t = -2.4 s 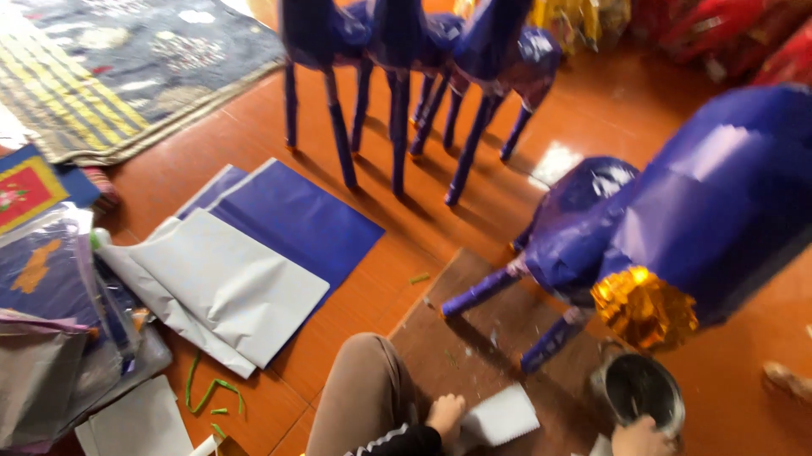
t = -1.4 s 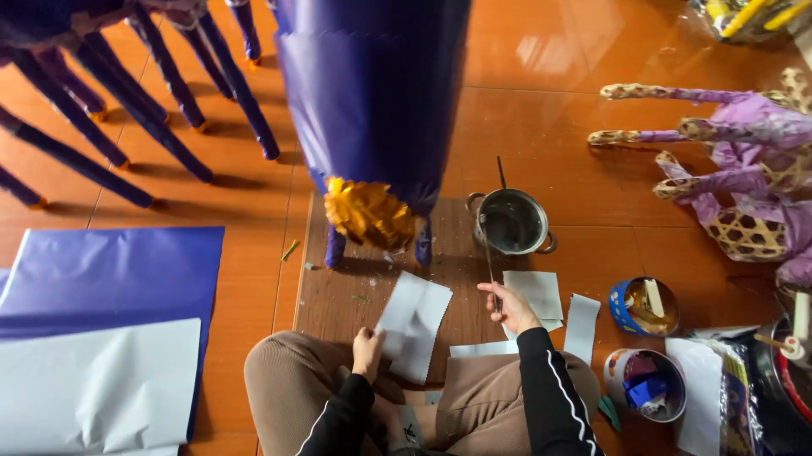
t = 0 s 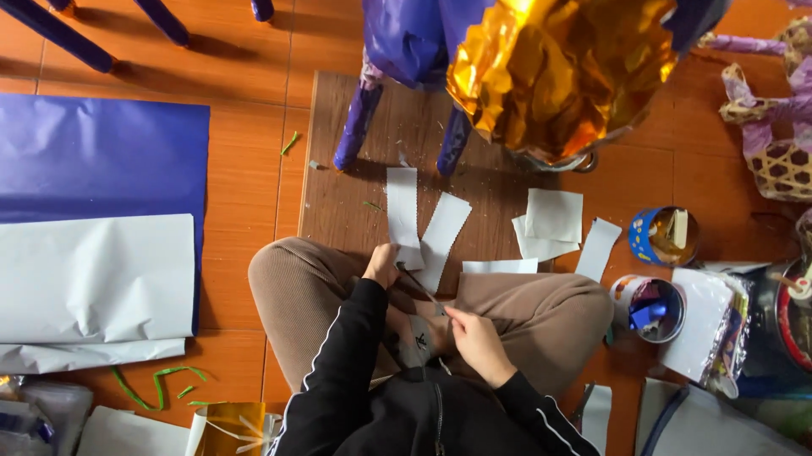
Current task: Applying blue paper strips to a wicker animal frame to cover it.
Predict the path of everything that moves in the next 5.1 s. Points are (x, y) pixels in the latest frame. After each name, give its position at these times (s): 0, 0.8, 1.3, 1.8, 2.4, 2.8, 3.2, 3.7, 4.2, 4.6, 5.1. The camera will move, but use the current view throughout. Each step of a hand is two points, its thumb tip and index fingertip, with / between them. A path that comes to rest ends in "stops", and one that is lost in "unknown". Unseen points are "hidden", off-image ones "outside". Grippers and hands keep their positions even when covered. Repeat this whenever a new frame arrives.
blue paper-covered horse figure with gold muzzle: (495, 57) (495, 57) (495, 57) (495, 57) (495, 57) (495, 57) (495, 57) (495, 57) (495, 57) (495, 57) outside
blue paper strip with white back: (402, 215) (399, 227) (407, 223) (418, 194) (461, 247) (508, 296) (552, 27) (520, 28) (512, 37) (509, 48) (520, 60)
thin glue applicator stick: (422, 288) (418, 197) (436, 198) hidden hidden hidden hidden hidden hidden hidden hidden
left hand: (402, 244)/(399, 243) (397, 250)/(394, 250) (407, 244)/(411, 240) (397, 197)/(418, 180) (441, 262)/(468, 254) (309, 325)/(335, 295) (274, 23)/(332, 26) (339, 7)/outside outside outside outside
right hand: (454, 323)/(442, 310) (442, 236)/(428, 219) (457, 234)/(450, 213) (532, 283)/(529, 265) (483, 258)/(491, 257) (693, 312)/(675, 290) (731, 90)/(731, 79) (622, 78)/(621, 58) (614, 76)/(604, 67) (593, 90)/(584, 66) (602, 72)/(583, 72)

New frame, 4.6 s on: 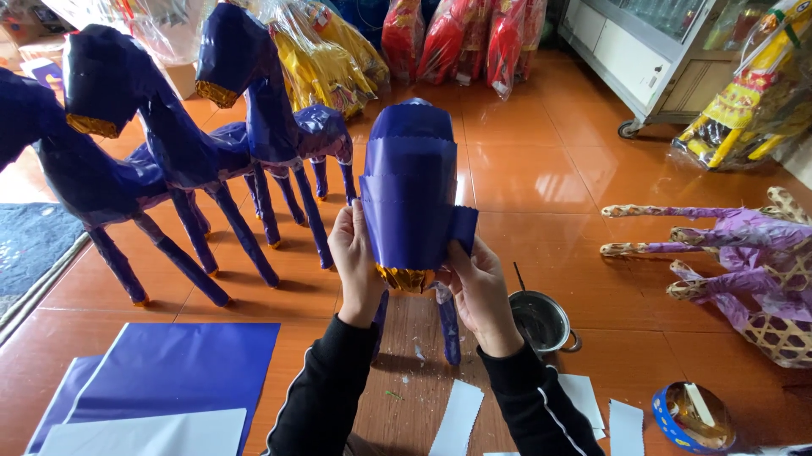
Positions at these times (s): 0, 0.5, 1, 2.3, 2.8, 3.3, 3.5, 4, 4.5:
left hand: (354, 200)/(378, 222) (361, 202)/(380, 207) (391, 213)/(398, 209) (358, 238)/(385, 219) (383, 250)/(386, 239) (384, 244)/(371, 228) (376, 243)/(360, 230) (372, 242)/(363, 233) (368, 241)/(368, 237)
right hand: (453, 248)/(446, 241) (442, 239)/(433, 239) (435, 234)/(425, 225) (456, 281)/(452, 246) (450, 328)/(435, 322) (468, 247)/(437, 225) (461, 244)/(437, 218) (438, 245)/(420, 218) (436, 247)/(420, 224)

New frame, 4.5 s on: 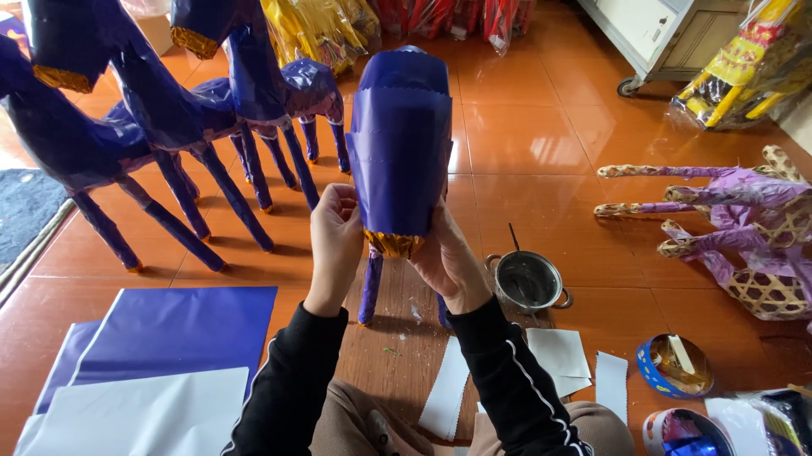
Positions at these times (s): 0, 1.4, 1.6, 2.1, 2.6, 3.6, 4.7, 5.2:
blue paper-covered horse figure with gold muzzle: (400, 162) (407, 166) (406, 165) (404, 167) (405, 168) (403, 169) (404, 169) (416, 167)
left hand: (365, 200)/(364, 196) (389, 212)/(356, 178) (387, 212)/(361, 178) (385, 217)/(374, 184) (383, 221)/(377, 189) (368, 207)/(380, 186) (368, 210)/(379, 186) (387, 228)/(410, 218)
right hand: (436, 205)/(418, 182) (436, 209)/(430, 207) (432, 207)/(428, 209) (424, 208)/(419, 207) (412, 213)/(406, 209) (434, 233)/(441, 196) (445, 245)/(431, 213) (533, 348)/(521, 342)

